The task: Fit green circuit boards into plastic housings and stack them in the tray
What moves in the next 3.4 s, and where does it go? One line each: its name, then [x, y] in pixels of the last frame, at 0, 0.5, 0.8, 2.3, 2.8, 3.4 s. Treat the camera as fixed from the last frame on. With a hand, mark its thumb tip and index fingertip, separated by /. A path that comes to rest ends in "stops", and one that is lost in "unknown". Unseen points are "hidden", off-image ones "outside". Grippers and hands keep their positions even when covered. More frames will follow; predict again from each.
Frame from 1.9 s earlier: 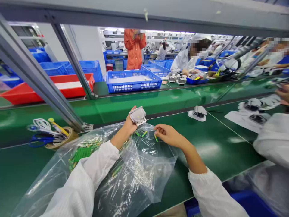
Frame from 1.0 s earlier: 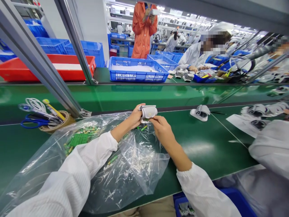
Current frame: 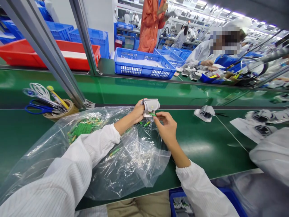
white plastic housing with grey cuff: [151, 107] [152, 108] [152, 108] [144, 102] [146, 104] [153, 107]
small green and yellow component: [152, 114] [154, 113] hidden [145, 109] [146, 111] hidden
small green and yellow component: [147, 124] [147, 124] [147, 124] [146, 123] [146, 124] [150, 115]
left hand: [153, 103]/[148, 98] [153, 105]/[148, 99] [152, 106]/[148, 100] [142, 99]/[147, 95] [145, 99]/[149, 97] [152, 106]/[148, 99]
right hand: [155, 117]/[156, 115] [156, 117]/[153, 115] [153, 118]/[148, 117] [149, 128]/[144, 127] [147, 126]/[144, 126] [153, 116]/[154, 113]

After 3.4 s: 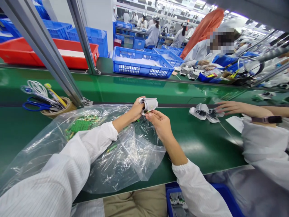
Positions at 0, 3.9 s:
left hand: [149, 104]/[145, 97] [138, 116]/[143, 117]
right hand: [149, 113]/[150, 111] [180, 137]/[174, 135]

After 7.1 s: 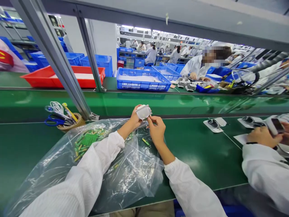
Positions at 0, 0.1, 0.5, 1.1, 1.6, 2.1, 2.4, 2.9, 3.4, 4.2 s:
white plastic housing with grey cuff: [144, 113] [144, 113] [143, 112] [142, 111] [141, 111] [147, 113] [151, 115] [151, 115] stops
small green and yellow component: [146, 142] [146, 142] [146, 142] [146, 142] [145, 131] [149, 122] [149, 122] [151, 123] [151, 121] hidden
right hand: [149, 118]/[150, 118] [149, 118]/[150, 118] [146, 120]/[144, 120] [148, 120]/[146, 117] [147, 134]/[142, 133] [149, 119]/[150, 120] [148, 120]/[150, 122] [146, 121]/[150, 123] [153, 124]/[149, 119] [149, 122]/[146, 119]

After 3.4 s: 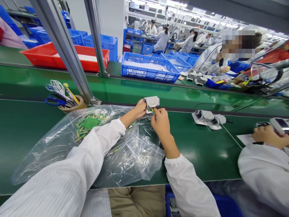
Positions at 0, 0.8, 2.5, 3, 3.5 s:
white plastic housing with grey cuff: [152, 103] [152, 103] hidden outside outside
left hand: [154, 98]/[152, 96] [156, 99]/[154, 98] [179, 134]/[170, 127] stops

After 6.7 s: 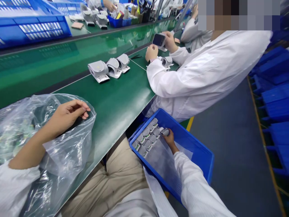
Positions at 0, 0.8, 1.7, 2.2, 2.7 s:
white plastic housing with grey cuff: [165, 132] [160, 127] stops
right hand: [163, 133]/[167, 128] [160, 132]/[161, 126] [161, 131]/[162, 126] unknown

